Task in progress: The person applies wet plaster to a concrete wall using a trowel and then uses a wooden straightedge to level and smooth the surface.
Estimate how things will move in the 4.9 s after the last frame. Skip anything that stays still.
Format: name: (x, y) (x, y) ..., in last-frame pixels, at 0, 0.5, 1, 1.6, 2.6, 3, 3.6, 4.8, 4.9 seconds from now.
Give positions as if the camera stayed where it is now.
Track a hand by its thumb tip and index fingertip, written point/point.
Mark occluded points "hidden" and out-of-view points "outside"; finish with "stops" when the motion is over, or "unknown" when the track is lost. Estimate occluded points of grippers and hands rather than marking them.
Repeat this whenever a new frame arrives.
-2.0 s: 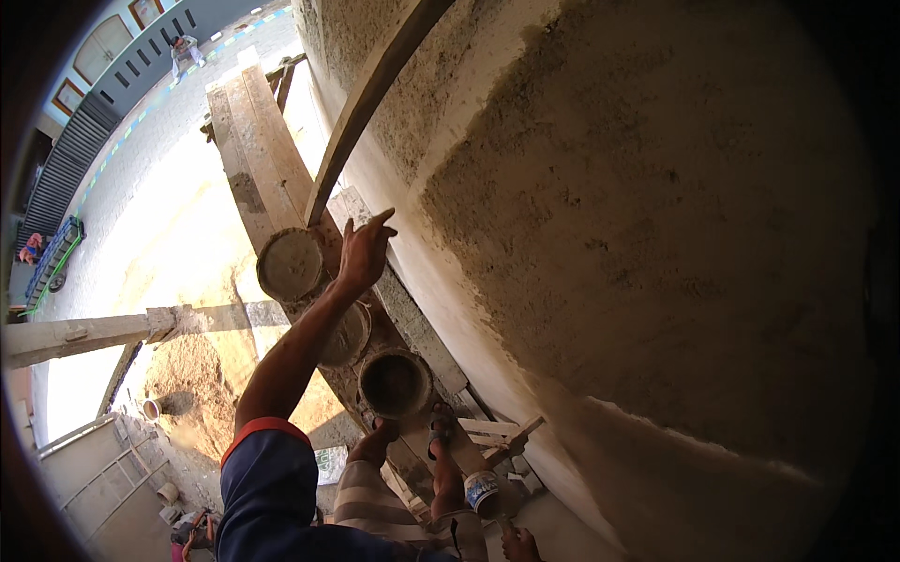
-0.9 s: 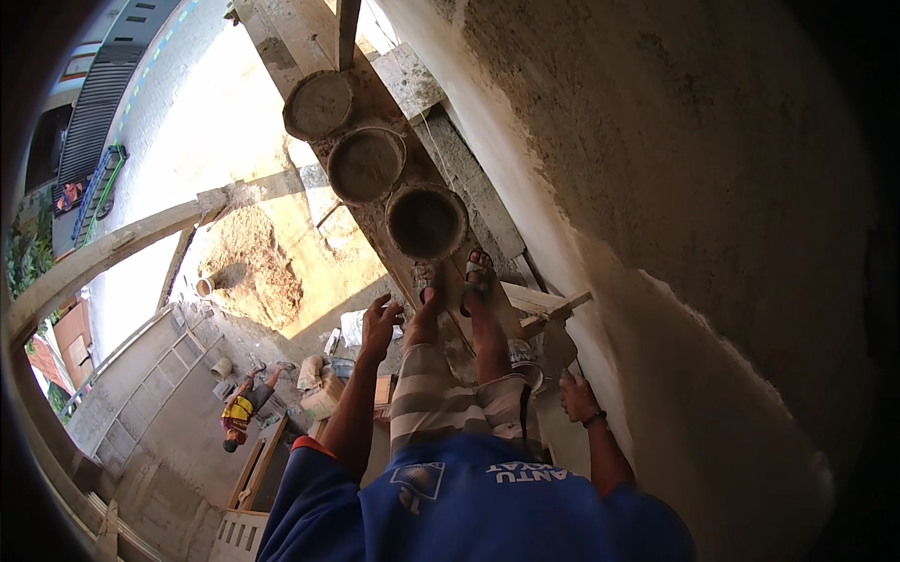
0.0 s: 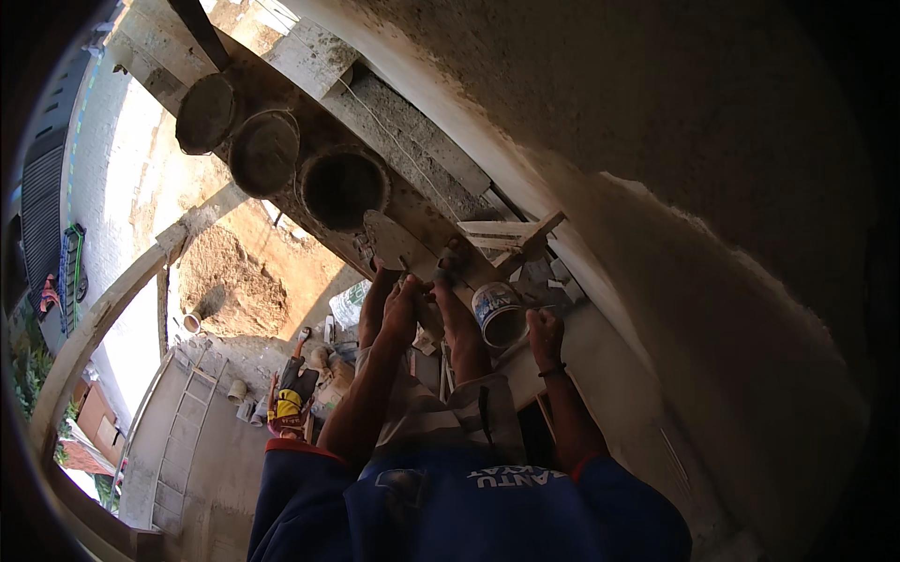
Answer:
metal trowel with wooden handle: (399, 256) (418, 275) (409, 269) (398, 263) (403, 251) (398, 255) (390, 268) (394, 251) (386, 239)
small white and blue paint pail: (499, 313) (498, 316) (509, 298) (440, 202) (402, 199) (408, 206) (488, 245) (415, 300) (415, 300)
left hand: (408, 275)/(423, 279) (424, 293)/(433, 298) (422, 287)/(427, 294) (417, 276)/(424, 281) (422, 263)/(433, 267) (416, 265)/(428, 269) (408, 277)/(418, 285) (406, 274)/(422, 271) (403, 265)/(416, 260)
right hand: (530, 311)/(536, 327) (516, 321)/(507, 301) (536, 306)/(532, 284) (482, 204)/(474, 171) (428, 169)/(402, 150) (444, 185)/(417, 160) (533, 249)/(506, 228) (419, 293)/(415, 275) (409, 282)/(406, 260)

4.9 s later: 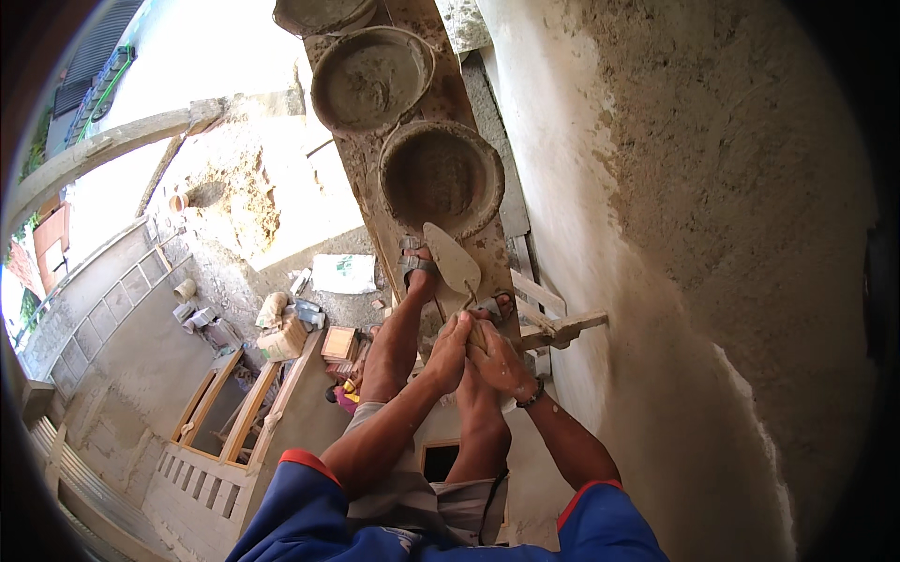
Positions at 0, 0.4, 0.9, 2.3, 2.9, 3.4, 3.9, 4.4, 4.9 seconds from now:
metal trowel with wooden handle: (458, 271) (473, 163) (455, 201) (487, 126) (496, 188) (487, 134) (481, 133) (476, 133) (471, 133)
dark mortar bucket with wire handle: (442, 180) (443, 178) (457, 176) (463, 156) (478, 165) (473, 155) (484, 142) (488, 134) (464, 153)
left hand: (466, 316)/(477, 312) (415, 217)/(387, 204) (426, 214)/(417, 198) (434, 157)/(430, 131) (444, 161)/(448, 132) (430, 147)/(436, 123) (437, 143)/(437, 113) (440, 140)/(437, 110) (420, 144)/(425, 119)
right hand: (466, 343)/(471, 311) (488, 202)/(485, 183) (489, 241)/(482, 227) (517, 167)/(511, 144) (502, 211)/(496, 199) (514, 177)/(493, 150) (506, 213)/(501, 204) (513, 169)/(520, 166) (496, 173)/(484, 152)

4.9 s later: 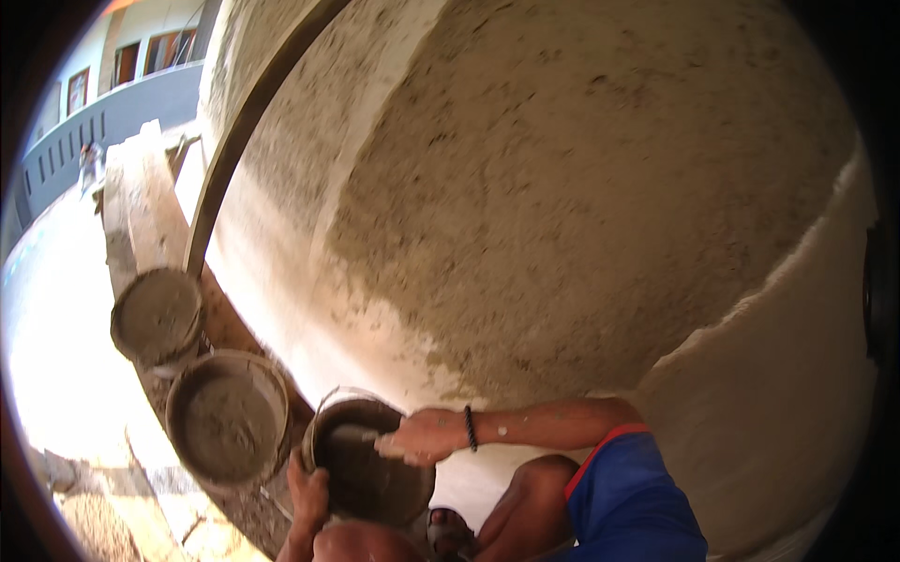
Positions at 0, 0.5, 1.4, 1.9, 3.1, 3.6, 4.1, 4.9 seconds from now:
metal trowel with wooden handle: (366, 437) (391, 475) (399, 487) (347, 428) (261, 422) (260, 429) (263, 425) (397, 457)
left hand: (323, 473)/(313, 447) (327, 478)/(312, 453) (332, 479)/(307, 457) (340, 471)/(322, 455) (344, 470)/(326, 457) (342, 471)/(325, 458) (338, 470)/(323, 457) (323, 469)/(312, 455)
right hand: (413, 457)/(388, 448) (431, 488)/(410, 479) (442, 491)/(422, 486) (402, 398)/(377, 387) (280, 417)/(270, 401) (284, 423)/(278, 407) (295, 421)/(287, 406) (439, 452)/(422, 438)

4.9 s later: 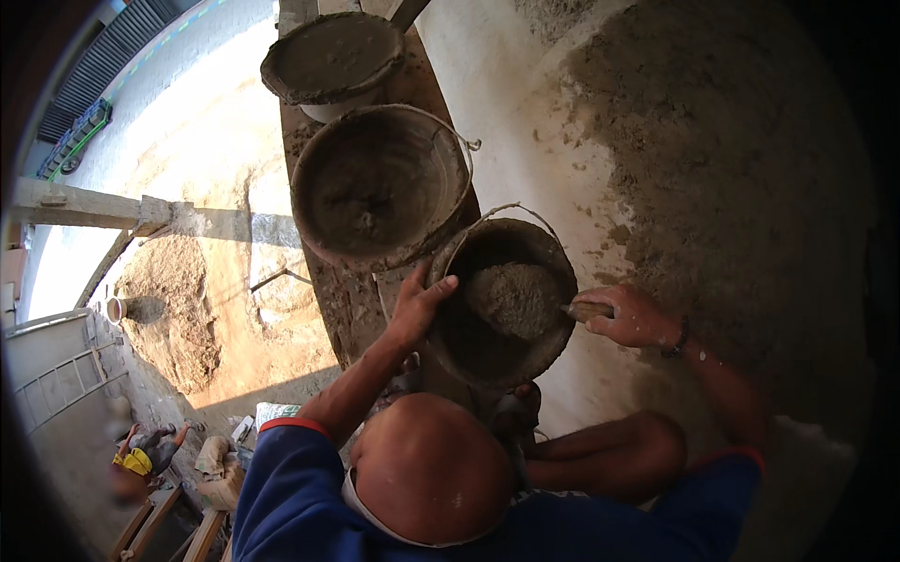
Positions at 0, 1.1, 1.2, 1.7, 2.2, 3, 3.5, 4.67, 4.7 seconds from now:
metal trowel with wooden handle: (541, 305) (343, 121) (334, 165) (394, 135) (411, 199) (401, 206) (432, 184) (532, 304) (536, 300)
left hand: (453, 278)/(445, 255) (468, 278)/(458, 258) (468, 284)/(458, 264) (471, 284)/(465, 267) unknown
right hand: (589, 328)/(578, 300) (370, 132)/(375, 127) (368, 171)/(371, 161) (451, 143)/(435, 132) (439, 204)/(432, 188) (442, 208)/(430, 190) (491, 199)/(475, 175) (581, 329)/(568, 309) (585, 331)/(572, 311)

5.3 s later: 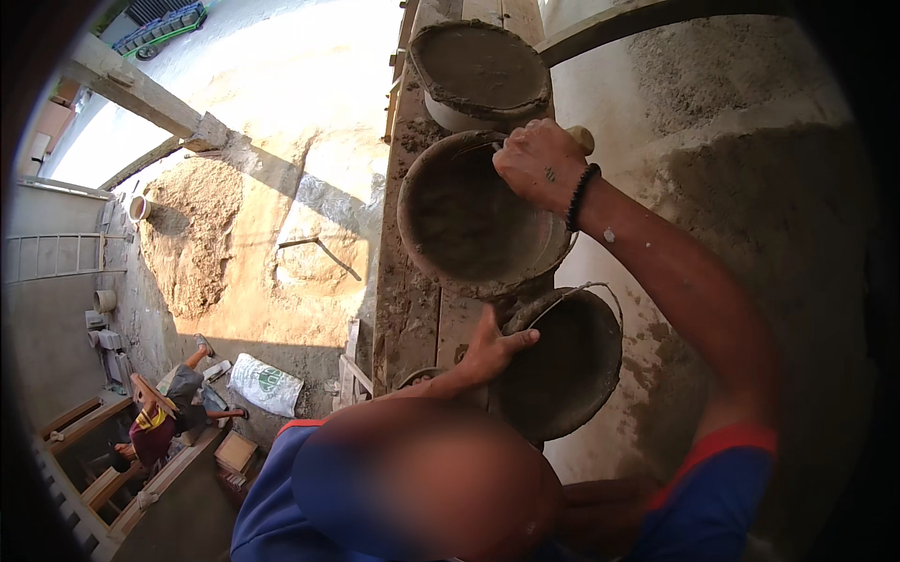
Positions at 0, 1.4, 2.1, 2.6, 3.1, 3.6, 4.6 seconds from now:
metal trowel with wooden handle: (499, 146) (504, 238) (598, 307) (584, 363) (579, 372) (592, 355) (556, 395)
left hand: (535, 333)/(513, 293) (537, 332)/(522, 299) (529, 331)/(507, 305) (537, 333)/(531, 304) (551, 339)/(543, 312) (545, 350)/(541, 313) (529, 349)/(526, 313)
right hand: (521, 166)/(525, 168) (551, 257)/(540, 238) (662, 354)/(642, 325) (609, 403)/(603, 376) (592, 397)/(588, 383) (603, 386)/(605, 380) (566, 420)/(568, 408)

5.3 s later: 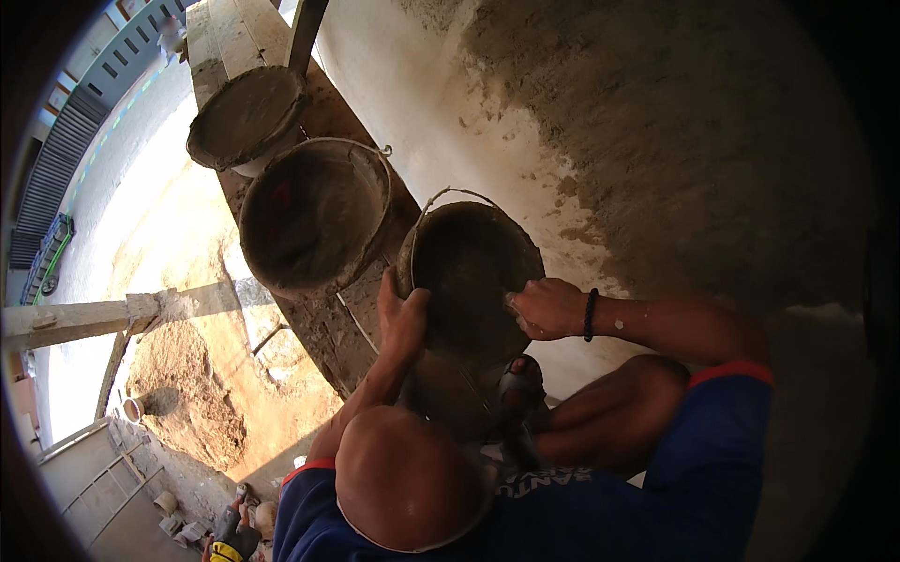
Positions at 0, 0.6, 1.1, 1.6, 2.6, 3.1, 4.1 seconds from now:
metal trowel with wooden handle: (503, 298) (494, 265) (477, 246) (481, 295) (498, 261) (505, 246) (506, 286)
dark mortar bucket with wire handle: (471, 281) (469, 281) (458, 289) (466, 282) (483, 257) (482, 282) (472, 268)
left hand: (423, 290)/(401, 264) (424, 292)/(409, 272) (412, 311)/(399, 288) (417, 304)/(417, 285) (433, 294)/(425, 278) (439, 312)/(435, 291) (428, 301)/(424, 274)
right hand: (528, 316)/(527, 310) (518, 289)/(514, 276) (519, 273)/(513, 262) (511, 314)/(507, 310) (522, 292)/(521, 285) (541, 280)/(541, 278) (528, 305)/(523, 293)

